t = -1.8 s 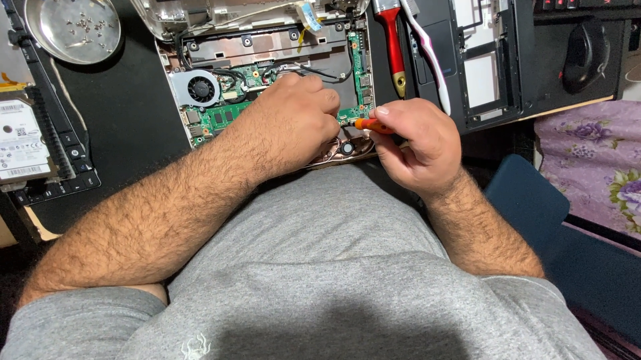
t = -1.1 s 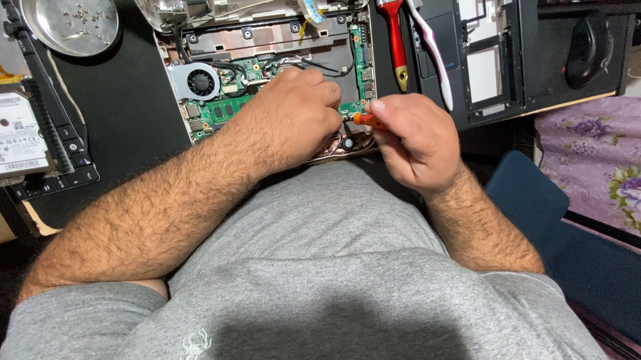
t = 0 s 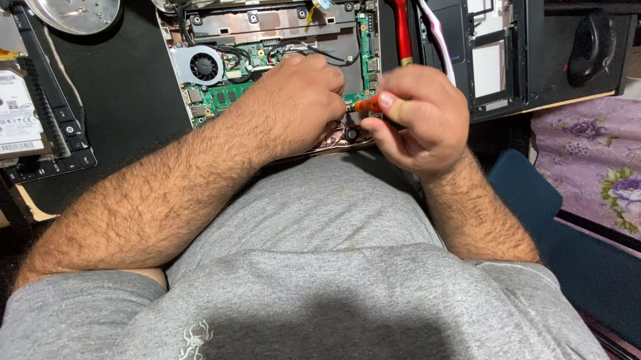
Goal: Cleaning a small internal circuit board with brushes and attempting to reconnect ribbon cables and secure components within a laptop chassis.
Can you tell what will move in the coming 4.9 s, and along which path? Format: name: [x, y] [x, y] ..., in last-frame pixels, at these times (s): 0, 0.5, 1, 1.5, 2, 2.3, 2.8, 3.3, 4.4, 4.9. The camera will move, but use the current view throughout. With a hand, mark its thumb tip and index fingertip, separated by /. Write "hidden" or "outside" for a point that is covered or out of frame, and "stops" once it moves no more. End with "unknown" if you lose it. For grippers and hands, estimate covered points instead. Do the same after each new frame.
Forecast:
orange-handled screwdriver: [366, 105] [365, 108] [366, 105] [372, 104] [366, 110] [366, 107] [369, 105] [371, 104] [382, 177] [248, 174]
left hand: [343, 128]/[330, 119] [344, 125]/[330, 118] [337, 118]/[335, 116] [337, 119]/[336, 116] [336, 121]/[337, 115] [338, 119]/[337, 116] [336, 117]/[336, 114] [339, 118]/[335, 114] [361, 211]/[367, 194] [262, 179]/[244, 190]
right hand: [365, 120]/[381, 104] [359, 120]/[390, 120] [367, 112]/[369, 100] [365, 116]/[379, 91] [360, 117]/[368, 109] [360, 112]/[370, 104] [371, 104]/[386, 101] [369, 102]/[384, 99] [378, 197]/[402, 201] [360, 212]/[367, 196]

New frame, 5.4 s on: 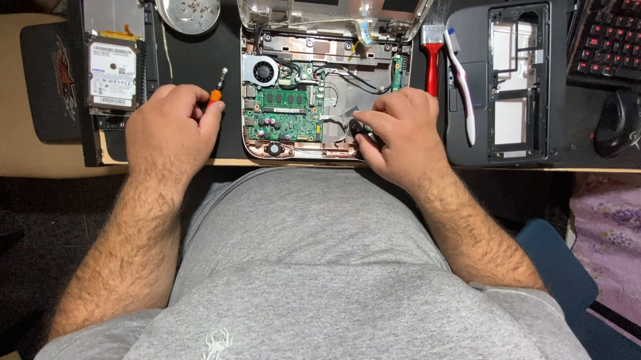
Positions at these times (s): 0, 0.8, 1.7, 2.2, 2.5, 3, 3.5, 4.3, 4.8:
orange-handled screwdriver: [215, 97] [233, 106] stops
left hand: [218, 105]/[206, 99] [234, 115]/[224, 109] [241, 118]/[231, 115] stops
right hand: [360, 135]/[360, 118] [380, 125]/[379, 122] [379, 128]/[382, 126] [379, 125]/[379, 123] [386, 122]/[380, 123] [384, 122]/[382, 122] [376, 131]/[382, 120] [379, 128]/[381, 124] [377, 126]/[382, 125]

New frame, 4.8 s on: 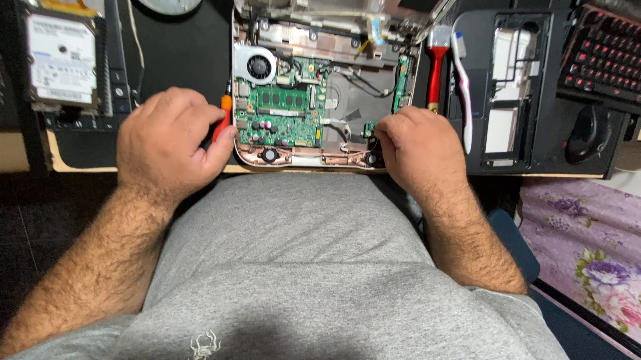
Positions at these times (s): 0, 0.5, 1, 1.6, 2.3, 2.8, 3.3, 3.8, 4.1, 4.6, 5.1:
right hand: [378, 133]/[383, 132] [383, 131]/[384, 130] [380, 133]/[382, 131] [383, 136]/[380, 131] [384, 129]/[384, 125] [383, 128]/[388, 124] [368, 150]/[367, 126] [364, 144]/[370, 143] [376, 141]/[379, 138] [373, 137]/[375, 135] [379, 135]/[380, 124]

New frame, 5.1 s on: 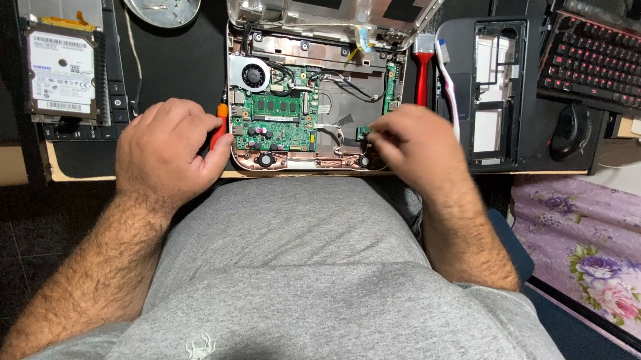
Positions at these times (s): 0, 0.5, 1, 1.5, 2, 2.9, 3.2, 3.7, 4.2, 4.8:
thin whitish cable: [136, 60] [136, 60] [136, 60] [136, 60] [136, 60] [136, 60] [136, 60] [141, 67] [100, 120] [345, 168]
left hand: [223, 134]/[216, 125] [224, 134]/[213, 125] [224, 134]/[214, 123] [224, 134]/[213, 125] [221, 132]/[213, 123] [222, 145]/[220, 126] [138, 108]/[131, 89] [144, 104]/[127, 106] [113, 103]/[107, 109] [310, 167]/[296, 168]
right hand: [370, 138]/[371, 128] [386, 114]/[388, 92] [378, 104]/[377, 96] [368, 104]/[367, 80] [426, 130]/[426, 130] [391, 156]/[388, 155] [389, 157]/[388, 157] [387, 159]/[387, 159] [395, 157]/[397, 159] [395, 150]/[391, 148]

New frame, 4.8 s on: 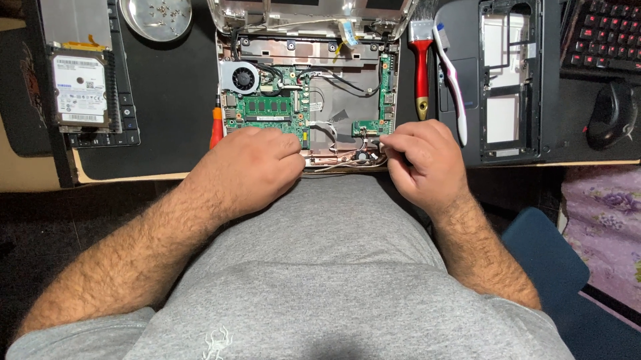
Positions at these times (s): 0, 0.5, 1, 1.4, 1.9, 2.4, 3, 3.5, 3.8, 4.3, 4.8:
thin whitish cable: [335, 164] [336, 160] [336, 159] [337, 160] [336, 161] [334, 160] [333, 160] [327, 156] [328, 156] [325, 152] [323, 151]
left hand: [299, 164]/[287, 165] [301, 161]/[289, 162] [299, 162]/[287, 164] [301, 161]/[289, 164] [301, 160]/[290, 164] [300, 161]/[289, 164] [301, 161]/[291, 163] [292, 154]/[280, 156] [289, 149]/[280, 153] [290, 144]/[278, 147] [286, 148]/[275, 152]
right hand: [389, 144]/[383, 142] [376, 137]/[377, 131] [372, 134]/[374, 135] [373, 135]/[375, 135] [369, 135]/[372, 133] [367, 145]/[367, 145] [366, 157]/[366, 132] [369, 153]/[367, 134] [374, 146]/[374, 144] [373, 144]/[370, 151] [371, 149]/[364, 150]

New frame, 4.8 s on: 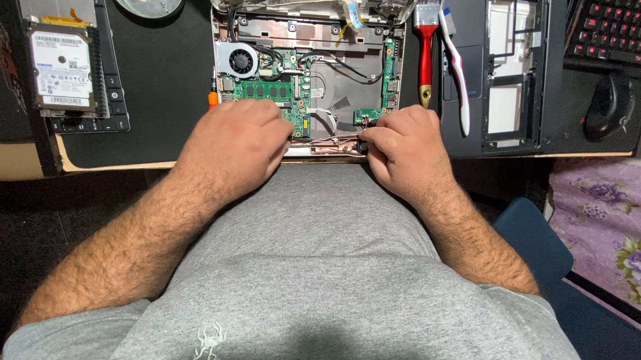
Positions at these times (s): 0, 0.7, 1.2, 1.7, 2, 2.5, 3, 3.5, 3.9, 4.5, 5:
left hand: [287, 136]/[276, 140] [287, 137]/[279, 141] [294, 136]/[285, 138] [293, 145]/[285, 146] [292, 135]/[288, 140] [296, 136]/[291, 143] [295, 136]/[290, 138] [294, 132]/[290, 134] [293, 134]/[289, 138] [287, 128]/[282, 136] [289, 125]/[289, 133]

